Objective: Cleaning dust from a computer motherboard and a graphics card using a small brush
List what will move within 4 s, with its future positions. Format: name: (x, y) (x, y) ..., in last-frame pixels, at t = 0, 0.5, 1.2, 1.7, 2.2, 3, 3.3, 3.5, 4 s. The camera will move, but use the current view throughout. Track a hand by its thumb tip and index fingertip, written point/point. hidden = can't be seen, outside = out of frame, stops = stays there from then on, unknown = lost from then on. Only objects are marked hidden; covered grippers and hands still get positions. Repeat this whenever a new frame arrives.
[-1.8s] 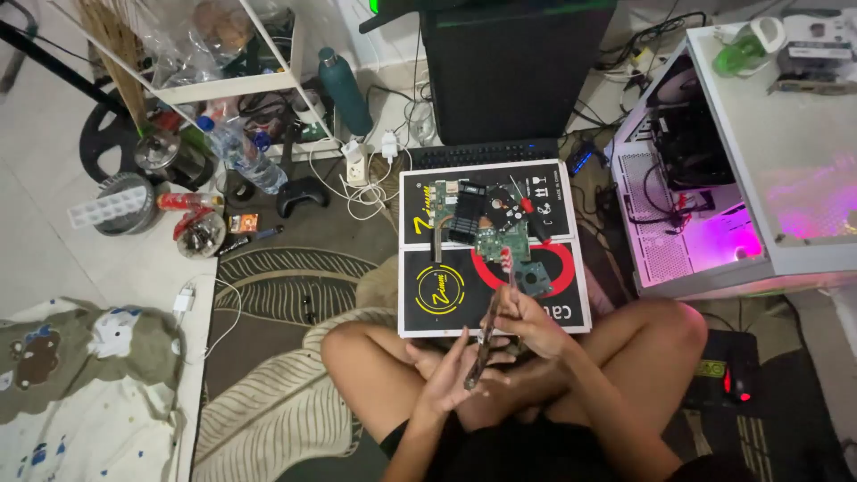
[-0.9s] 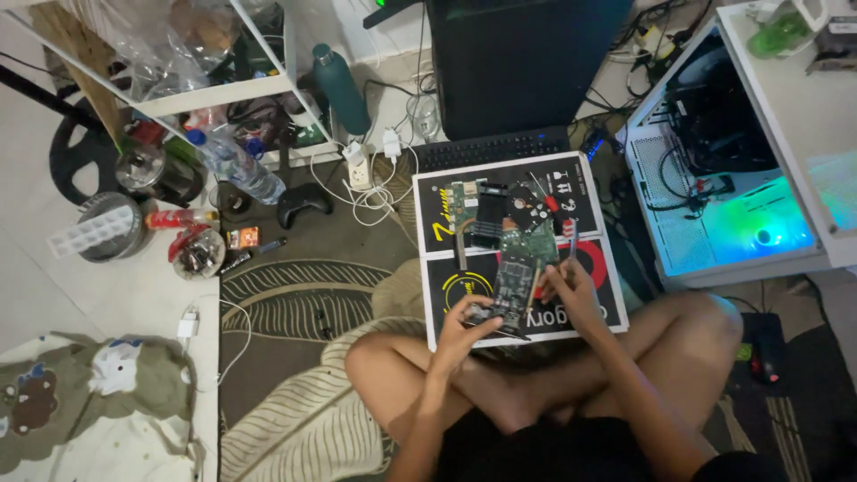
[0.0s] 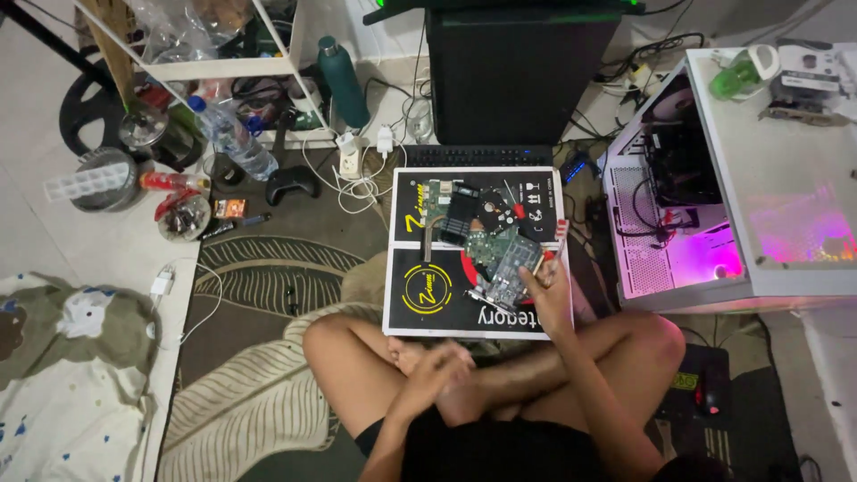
small dark graphics card: (510, 272) (516, 271) (518, 272) (508, 277) (505, 277) (507, 272) (473, 266) (477, 263) (463, 264)
toothbrush with red and white bristles: (556, 249) (562, 247) (566, 249) (556, 251) (554, 253) (568, 253) (564, 256) (538, 261) (500, 280)
left hand: (458, 360)/(468, 364) (521, 399)/(501, 355) (513, 419)/(488, 381) (508, 424)/(481, 394) (491, 393)/(492, 389) (502, 288)/(505, 283) (471, 284)/(473, 274) (469, 289)/(469, 272) (461, 295)/(460, 267)
right hand: (525, 273)/(540, 277) (529, 271)/(544, 275) (535, 273)/(548, 275) (526, 276)/(536, 271) (524, 276)/(538, 281) (540, 271)/(546, 275) (560, 268)/(544, 274) (541, 275)/(528, 271) (504, 291)/(501, 284)

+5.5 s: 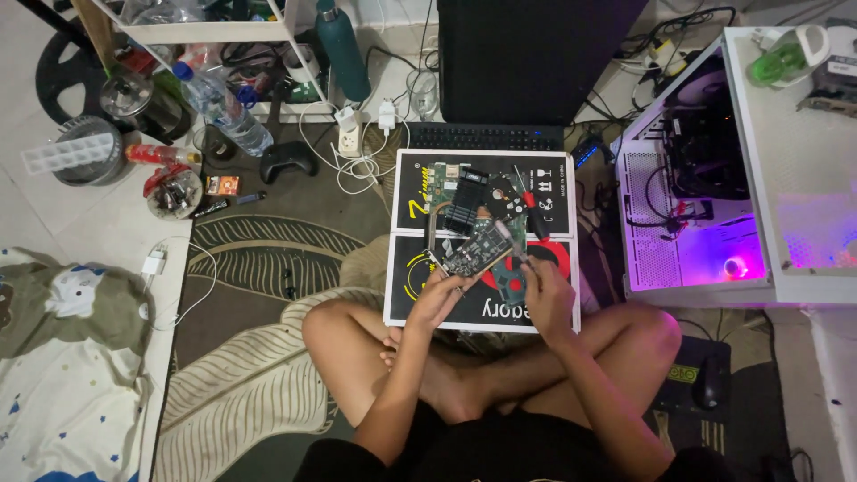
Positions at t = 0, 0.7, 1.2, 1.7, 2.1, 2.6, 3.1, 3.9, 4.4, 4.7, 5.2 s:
toothbrush with red and white bristles: (517, 250) (516, 248) (516, 252) (515, 257) (505, 270) (509, 264) (510, 261) (511, 259) (520, 261) (508, 271) (506, 270)
left hand: (470, 283)/(469, 255) (467, 284)/(468, 258) (464, 288)/(463, 259) (465, 283)/(463, 255) (442, 247)/(456, 243) (438, 245)/(461, 242) (467, 279)/(464, 248) stops
right hand: (522, 268)/(526, 263) (525, 257)/(522, 256) (524, 258)/(520, 253) (529, 269)/(525, 260) (512, 281)/(507, 273) (522, 275)/(515, 269) (522, 270)/(519, 265) (515, 270)/(513, 262) (530, 263)/(526, 257) (507, 283)/(509, 275) (506, 279)/(507, 269)

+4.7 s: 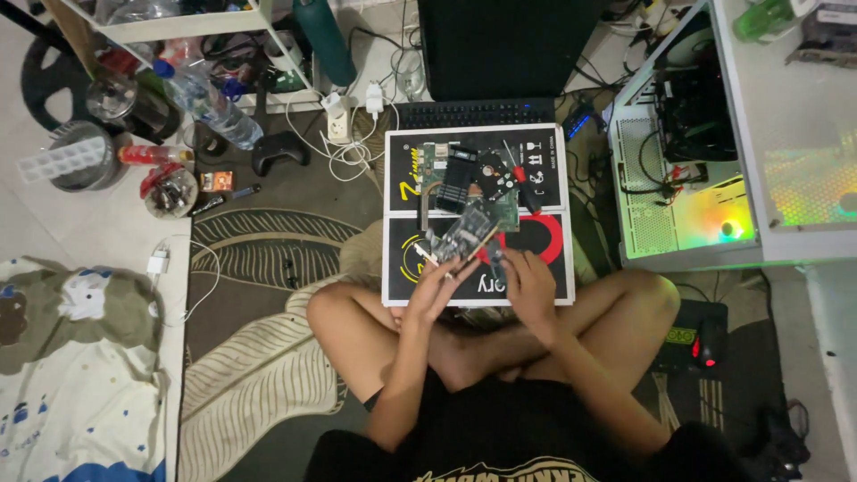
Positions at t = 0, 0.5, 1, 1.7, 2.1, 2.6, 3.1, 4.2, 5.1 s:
left hand: (458, 261)/(458, 242) (456, 260)/(461, 245) (461, 267)/(458, 243) (465, 260)/(458, 234) (466, 261)/(459, 237) (464, 267)/(455, 242) (467, 280)/(457, 248) (466, 280)/(460, 252) (466, 271)/(461, 245)
right hand: (500, 261)/(502, 253) (499, 258)/(500, 248) (507, 251)/(505, 243) (504, 256)/(500, 250) (508, 261)/(503, 253) (503, 266)/(499, 259) (500, 270)/(493, 263) (504, 268)/(501, 260) (518, 251)/(512, 240)

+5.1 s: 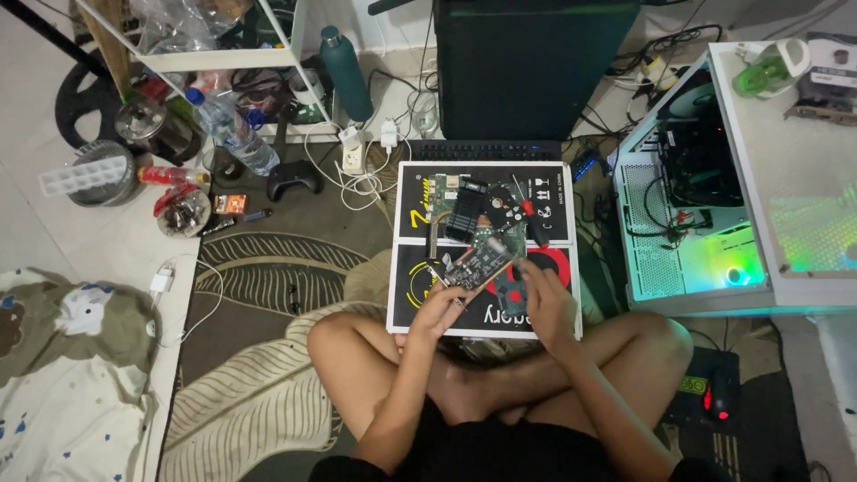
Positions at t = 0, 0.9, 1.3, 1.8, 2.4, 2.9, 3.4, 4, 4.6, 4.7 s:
toothbrush with red and white bristles: (512, 258) (512, 262) (507, 276) (506, 276) (518, 266) (518, 262) (515, 262) (507, 277) (506, 273) (516, 256)
right hand: (524, 277)/(519, 266) (522, 277)/(520, 268) (509, 290)/(507, 281) (509, 284)/(508, 279) (530, 286)/(530, 278) (530, 284)/(525, 277) (523, 279)/(521, 272) (512, 291)/(509, 284) (515, 287)/(512, 282) (526, 278)/(526, 272)

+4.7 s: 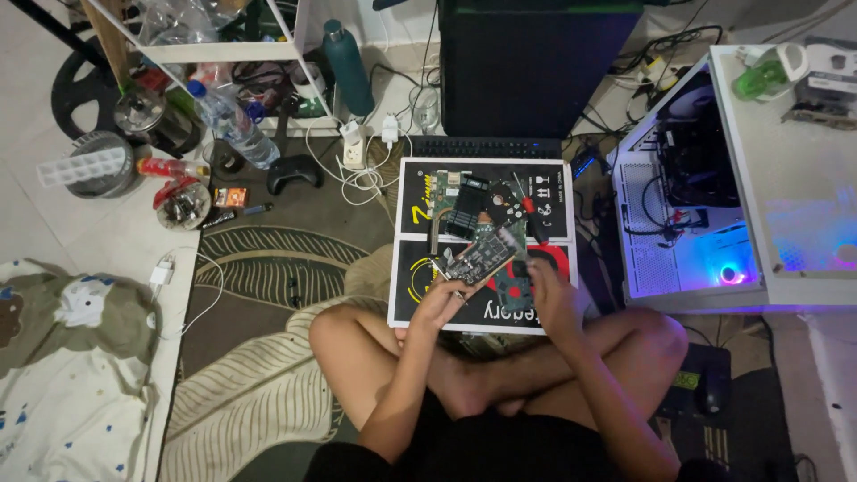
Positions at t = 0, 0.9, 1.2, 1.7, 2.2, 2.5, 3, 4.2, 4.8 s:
toothbrush with red and white bristles: (520, 252) (508, 266) (513, 264) (511, 269) (509, 273) (519, 253) (519, 248) (511, 276) (520, 261)
right hand: (529, 274)/(529, 267) (510, 280)/(509, 271) (523, 279)/(521, 270) (521, 284)/(518, 276) (513, 286)/(511, 277) (529, 270)/(526, 262) (529, 268)/(530, 262) (521, 291)/(518, 281) (534, 286)/(530, 274)

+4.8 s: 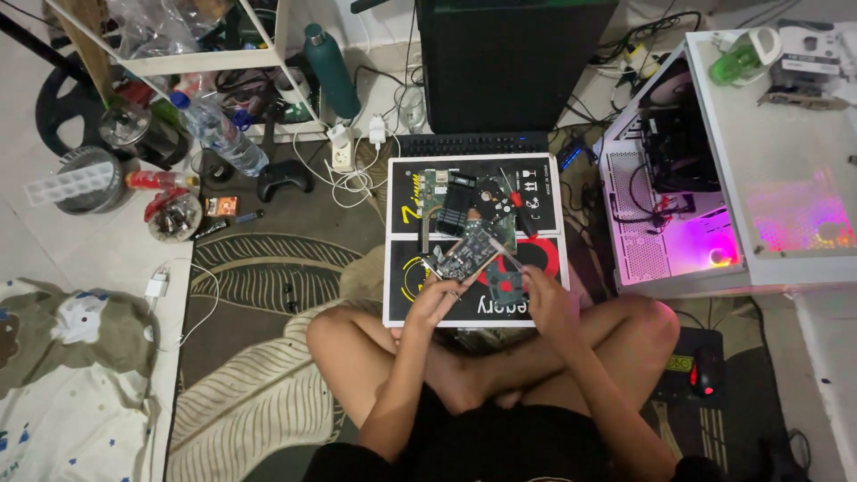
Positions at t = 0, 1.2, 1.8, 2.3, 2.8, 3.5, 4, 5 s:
right hand: (525, 282)/(521, 270) (509, 278)/(503, 270) (511, 279)/(507, 267) (515, 276)/(509, 268) (523, 271)/(517, 262) (518, 270)/(514, 264) (509, 277)/(504, 267) (516, 268)/(516, 261)

